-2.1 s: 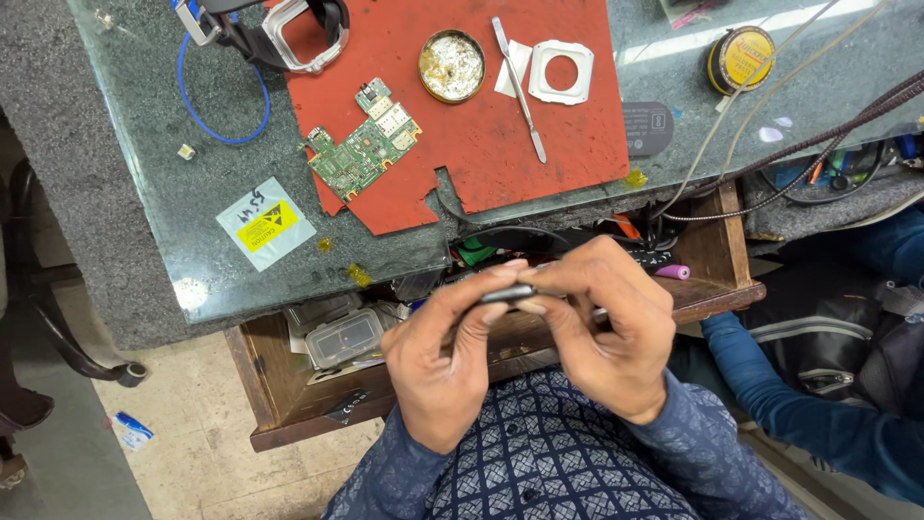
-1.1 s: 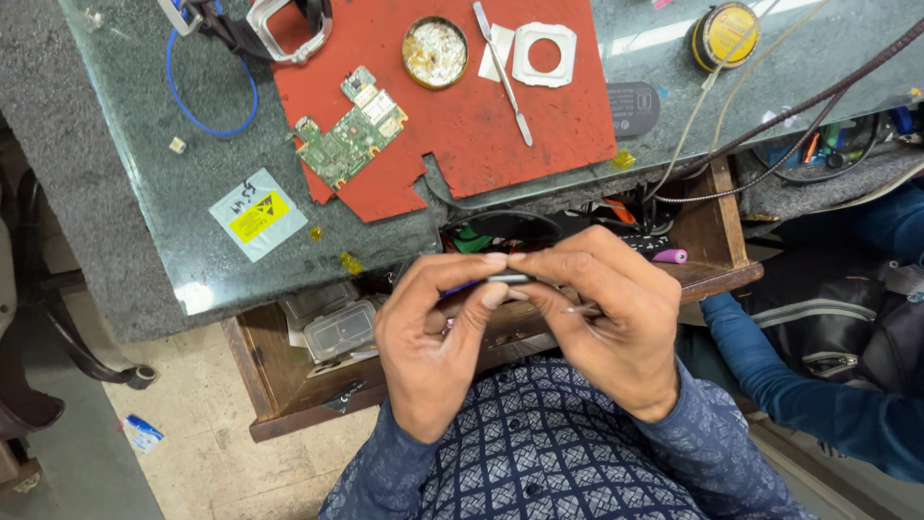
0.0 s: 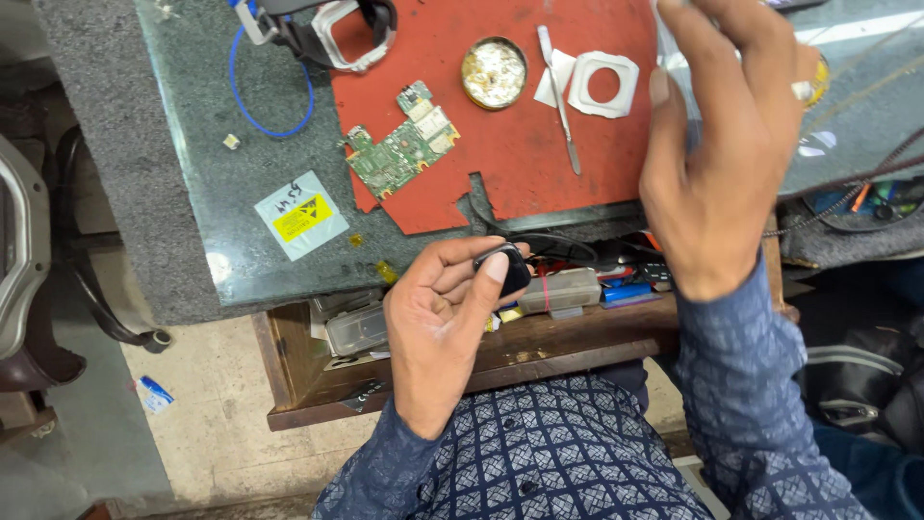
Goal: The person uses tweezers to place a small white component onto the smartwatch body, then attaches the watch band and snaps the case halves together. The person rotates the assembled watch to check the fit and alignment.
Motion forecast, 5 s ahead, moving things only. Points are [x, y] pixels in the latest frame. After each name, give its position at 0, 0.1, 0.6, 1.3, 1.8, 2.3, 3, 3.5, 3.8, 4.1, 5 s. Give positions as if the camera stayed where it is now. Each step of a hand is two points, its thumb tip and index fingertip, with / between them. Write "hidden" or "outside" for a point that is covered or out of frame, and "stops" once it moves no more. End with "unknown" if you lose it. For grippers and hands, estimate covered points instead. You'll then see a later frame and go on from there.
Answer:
black smartwatch body: [505, 269] [502, 266] [517, 253] [526, 280] [562, 247] [569, 235] [579, 235] [582, 237] [582, 232] [588, 226] [598, 244]
black watch band with silver case: [326, 29] [326, 29] [326, 29] [326, 29] [326, 29] outside [351, 58] [348, 38] [342, 72] stops
black rubber watch bumper frame: hidden hidden hidden hidden [366, 7] [366, 7] [373, 39] [377, 60] [380, 74] [472, 164] [493, 188]
left hand: [494, 263]/[498, 246] [493, 263]/[494, 245] [488, 248]/[490, 216] [509, 276]/[499, 239] [282, 210]/[263, 174] outside [346, 95]/[312, 61] [395, 55]/[374, 72] [416, 134]/[398, 135] [463, 215]/[470, 192] [478, 186]/[463, 183]
right hand: [669, 96]/[666, 38] [625, 136]/[615, 100] [516, 288]/[522, 216] [518, 296]/[529, 243] [538, 262]/[576, 209] [545, 250]/[582, 196] [556, 251]/[597, 195] [554, 250]/[601, 193] [557, 247]/[602, 196] [565, 242]/[605, 198] [599, 254]/[606, 225]

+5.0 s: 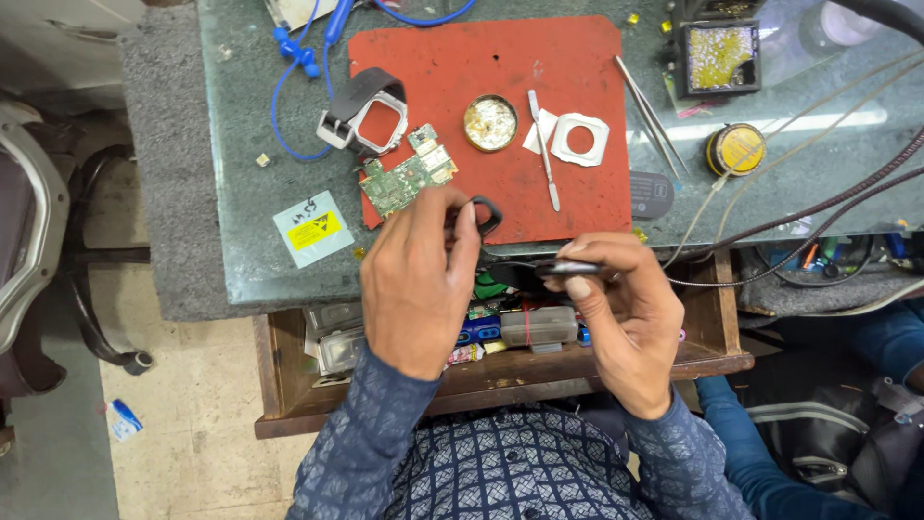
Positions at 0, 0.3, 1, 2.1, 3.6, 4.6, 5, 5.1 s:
black smartwatch body: [569, 269] [528, 262] [534, 273] [524, 296] [503, 317] [496, 330] [503, 335] [503, 338]
black rubber watch bumper frame: [482, 217] [501, 236] [530, 269] [521, 297] [501, 319] [495, 332] [502, 337] [502, 340]
left hand: [469, 212]/[457, 208] [482, 231]/[474, 222] [523, 301]/[524, 251] [520, 324]/[518, 278] [499, 331]/[496, 304] [501, 341]/[491, 318] [508, 349]/[505, 323] [511, 350]/[509, 328]
right hand: [570, 278]/[575, 252] [543, 272]/[556, 236] [553, 284]/[562, 254] [543, 312]/[562, 267] [534, 355]/[544, 306] [540, 347]/[555, 316] [527, 357]/[532, 312] [529, 354]/[535, 317]

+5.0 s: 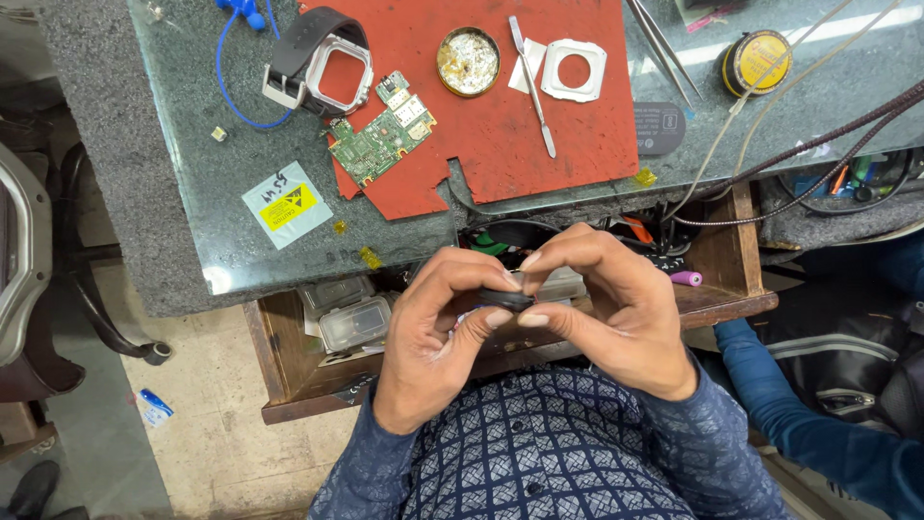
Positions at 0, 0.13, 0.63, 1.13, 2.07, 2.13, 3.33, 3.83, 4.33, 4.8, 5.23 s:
black smartwatch body: [504, 299] [505, 301] [493, 303] [511, 322] [503, 297] [504, 300] [508, 306] [513, 308] [524, 307] [512, 295] [517, 282]
black rubber watch bumper frame: [504, 300] [505, 303] [493, 303] [511, 322] [503, 297] [504, 300] [508, 306] [513, 308] [524, 307] [512, 295] [517, 282]
left hand: [511, 313]/[505, 285] [514, 314]/[511, 290] [495, 305]/[486, 283] [514, 330]/[511, 309] [501, 306]/[502, 280] [503, 306]/[502, 283] [504, 310]/[500, 288] [510, 313]/[506, 290] [510, 309]/[514, 297] [504, 300]/[497, 288] [508, 294]/[505, 272]
right hand: [533, 320]/[534, 270] [535, 315]/[538, 276] [547, 314]/[553, 271] [529, 347]/[541, 320] [524, 322]/[529, 269] [529, 322]/[533, 268] [549, 308]/[582, 301] [535, 324]/[541, 295] [538, 317]/[547, 297] [535, 308]/[543, 290] [538, 296]/[555, 275]

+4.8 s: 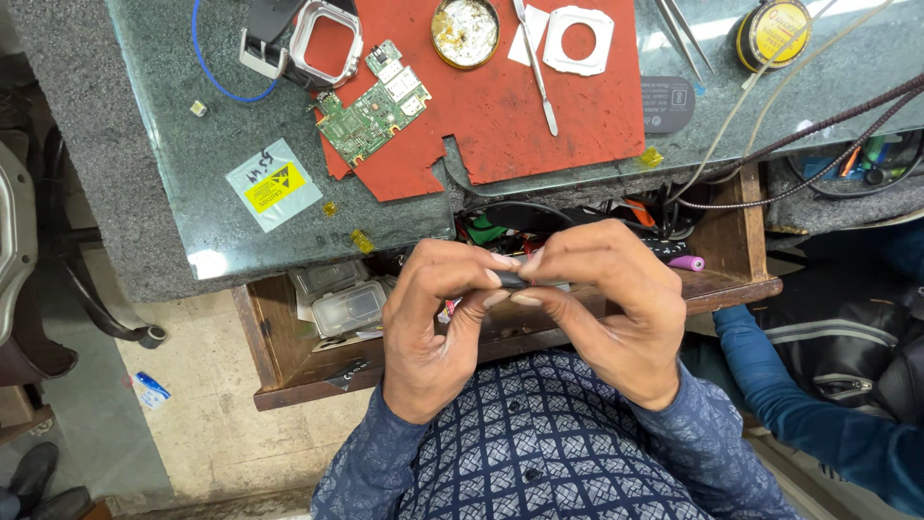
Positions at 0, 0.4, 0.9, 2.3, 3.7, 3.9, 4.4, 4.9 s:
black smartwatch body: [511, 280] [516, 266] [524, 249] [531, 238] [603, 231] [610, 217] [600, 166] [543, 142]
black watch band with silver case: [305, 38] [305, 38] [305, 38] [305, 38] [391, 86] [469, 114] [485, 104] [488, 119]
black rubber watch bumper frame: [511, 280] [516, 266] [524, 249] [531, 238] [603, 231] [610, 217] [600, 166] [543, 142]
left hand: [502, 285]/[495, 273] [507, 279]/[504, 255] [503, 265]/[503, 223] [505, 256]/[511, 208] [352, 54]/outside [412, 93]/[461, 30] [455, 108]/[419, 76] [483, 184]/[477, 153]
right hand: [535, 293]/[544, 275] [538, 281]/[556, 259] [531, 268]/[540, 222] [533, 278]/[550, 199] [608, 251]/[617, 197] [613, 233]/[624, 179] [609, 183]/[626, 121] [549, 174]/[556, 133]

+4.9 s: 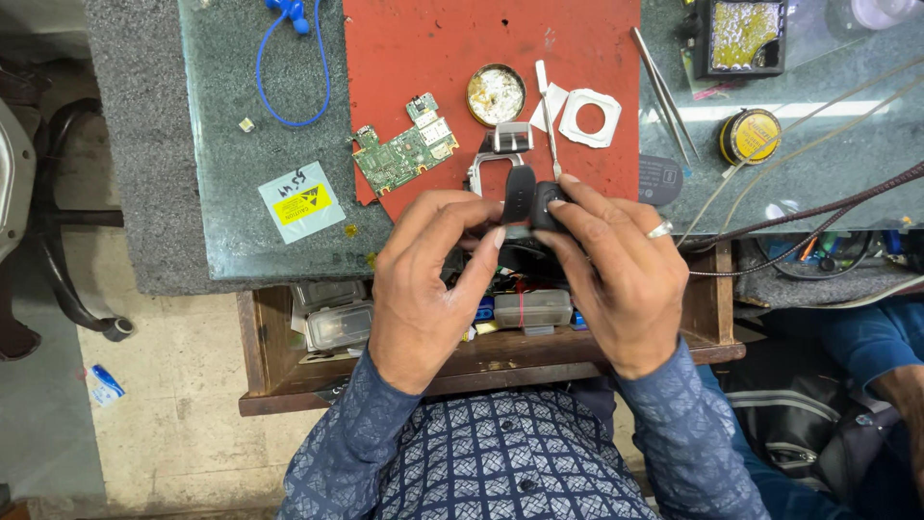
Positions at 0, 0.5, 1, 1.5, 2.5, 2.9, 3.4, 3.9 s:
black smartwatch body: [550, 207] [556, 211] [508, 193] [494, 190] [486, 184] stops
black watch band with silver case: [504, 178] [499, 185] [490, 193] [483, 199] stops
black rubber watch bumper frame: [550, 207] [556, 211] [508, 193] [494, 190] [486, 184] stops
left hand: [496, 235]/[495, 209] [479, 246]/[492, 223] [461, 256]/[477, 230] [486, 261]/[463, 236] [507, 264]/[480, 243] stops
right hand: [552, 233]/[563, 202] [549, 243]/[567, 199] [519, 230]/[518, 184] [516, 218]/[509, 174] [510, 204]/[523, 170] [504, 198]/[511, 166] [497, 181]/[507, 165] [513, 192]/[519, 144]

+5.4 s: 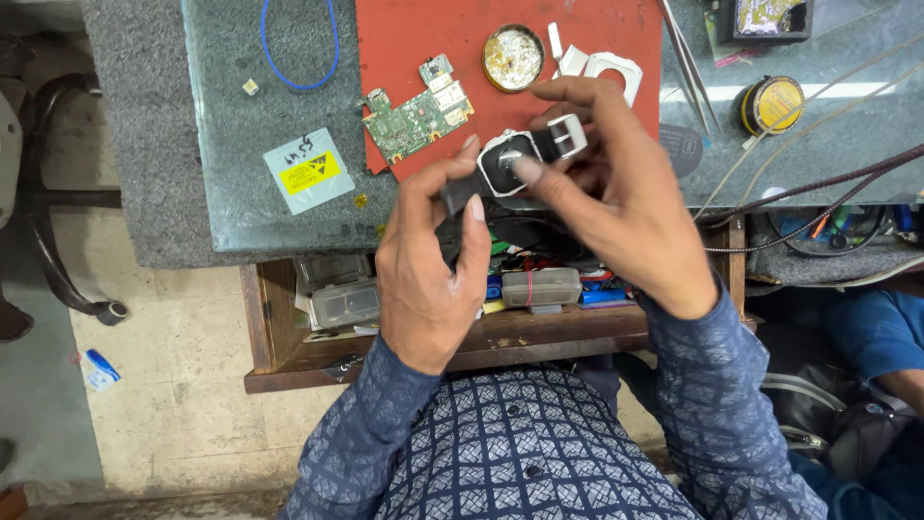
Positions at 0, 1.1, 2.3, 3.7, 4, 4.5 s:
black smartwatch body: [510, 163] [503, 274] [503, 260] [521, 269] [537, 268] [655, 174]
black watch band with silver case: [508, 165] [516, 293] [510, 281] [546, 270] [555, 259] [559, 189]
black rubber watch bumper frame: [510, 163] [503, 274] hidden hidden hidden [655, 174]
left hand: [473, 202]/[461, 163] [480, 261]/[491, 227] [479, 272]/[485, 212] [491, 263]/[505, 212] [510, 274]/[512, 221] [514, 208]/[498, 160]
right hand: [520, 173]/[538, 100] [535, 322]/[552, 295] [505, 308]/[534, 284] [513, 298]/[533, 239] [531, 286]/[546, 234] [643, 192]/[698, 150]

